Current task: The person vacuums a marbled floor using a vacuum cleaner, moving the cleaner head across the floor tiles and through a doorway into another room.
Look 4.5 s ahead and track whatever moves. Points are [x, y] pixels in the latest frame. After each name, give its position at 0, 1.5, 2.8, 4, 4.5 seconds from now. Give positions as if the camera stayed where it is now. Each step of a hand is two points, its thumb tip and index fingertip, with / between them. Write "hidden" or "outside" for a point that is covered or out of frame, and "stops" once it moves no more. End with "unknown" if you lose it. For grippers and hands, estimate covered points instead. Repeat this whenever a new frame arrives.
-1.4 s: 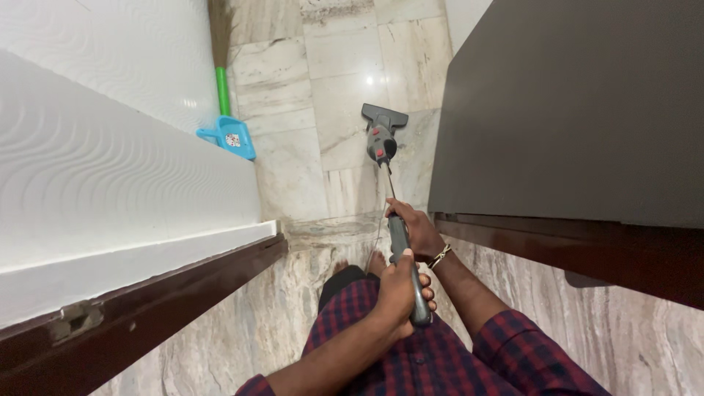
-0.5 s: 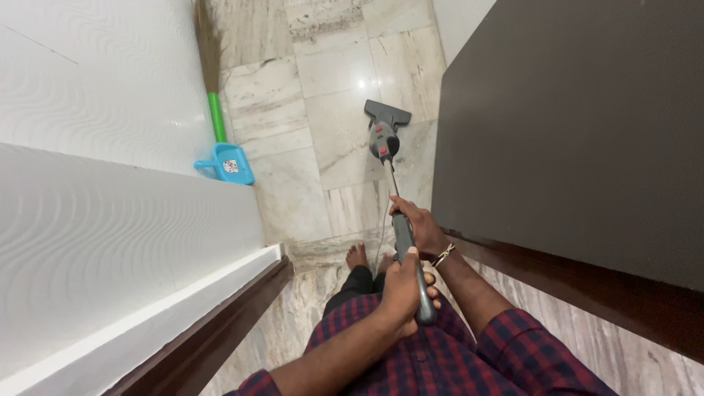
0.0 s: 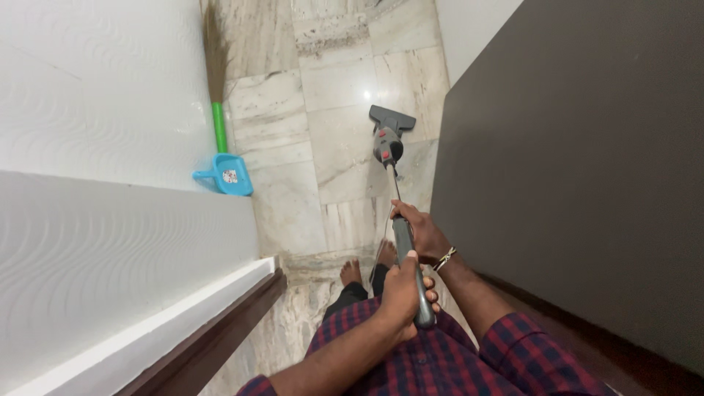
grey stick vacuum cleaner: [395, 189] [405, 110] [411, 42] outside outside
left hand: [411, 253]/[420, 268] [431, 169]/[428, 178] [441, 88]/[441, 98] [460, 21]/[457, 24] [468, 8]/[467, 16]
right hand: [394, 234]/[392, 201] [403, 154]/[402, 126] [412, 89]/[406, 70] [424, 43]/[426, 18] [425, 36]/[421, 10]

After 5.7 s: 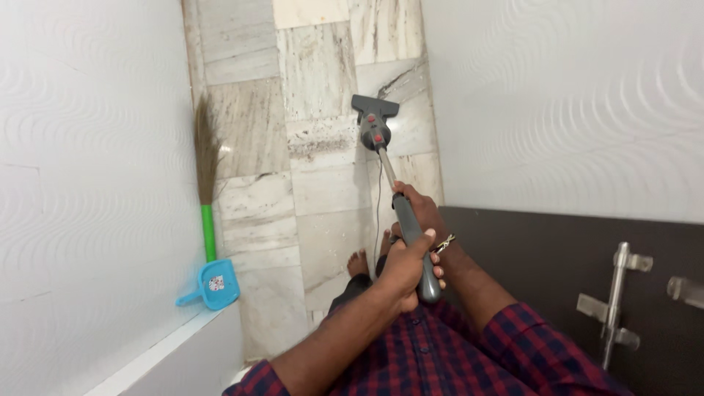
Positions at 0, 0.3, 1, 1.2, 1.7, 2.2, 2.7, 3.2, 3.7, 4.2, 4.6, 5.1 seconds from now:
grey stick vacuum cleaner: [391, 176] [403, 155] [396, 103] [395, 94] [406, 65] [407, 34] outside outside outside outside outside outside
left hand: [432, 232]/[429, 241] [446, 212]/[444, 221] [431, 152]/[430, 171] [424, 140]/[427, 161] [425, 106]/[437, 131] [426, 73]/[439, 97] [414, 30]/[426, 57] outside/[431, 23] outside outside outside outside
right hand: [396, 222]/[394, 185] [407, 204]/[406, 168] [401, 157]/[400, 119] [398, 147]/[399, 113] [403, 118]/[408, 79] [407, 92]/[408, 56] [397, 57]/[400, 20] [399, 26]/outside [418, 1]/outside outside outside outside

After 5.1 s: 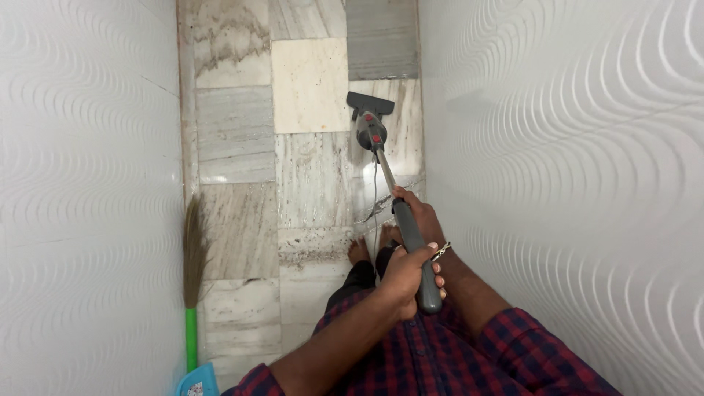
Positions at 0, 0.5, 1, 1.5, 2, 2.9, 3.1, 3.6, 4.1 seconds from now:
grey stick vacuum cleaner: [389, 177] [405, 149] [405, 119] [397, 95] [406, 66] [407, 10] [401, 2] outside outside
left hand: [435, 245]/[428, 251] [453, 211]/[447, 218] [453, 178]/[450, 188] [442, 152]/[438, 163] [453, 116]/[450, 131] [448, 41]/[440, 58] [443, 30]/[435, 49] [440, 9]/[433, 15] outside
right hand: [396, 227]/[394, 190] [412, 199]/[408, 161] [413, 173]/[410, 136] [403, 149]/[402, 111] [418, 125]/[412, 87] [409, 71]/[411, 39] [405, 73]/[409, 34] [405, 38]/[405, 5] [410, 16]/outside

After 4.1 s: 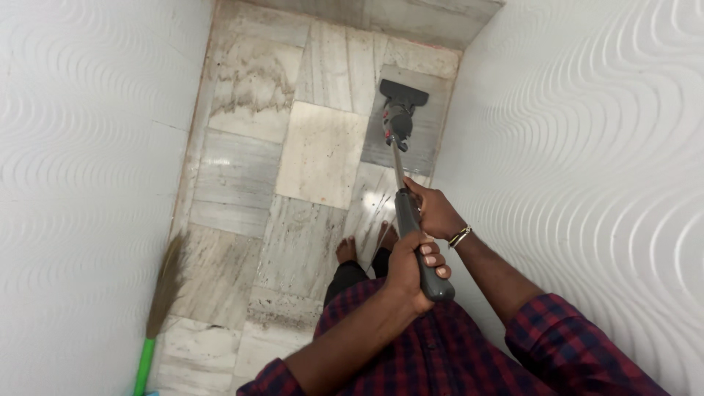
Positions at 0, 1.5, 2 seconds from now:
grey stick vacuum cleaner: [399, 171] [366, 84] [359, 57]
left hand: [428, 238]/[421, 241] [430, 125]/[426, 131] [433, 89]/[429, 96]
right hand: [408, 220]/[405, 176] [402, 137]/[378, 96] [396, 107]/[372, 73]

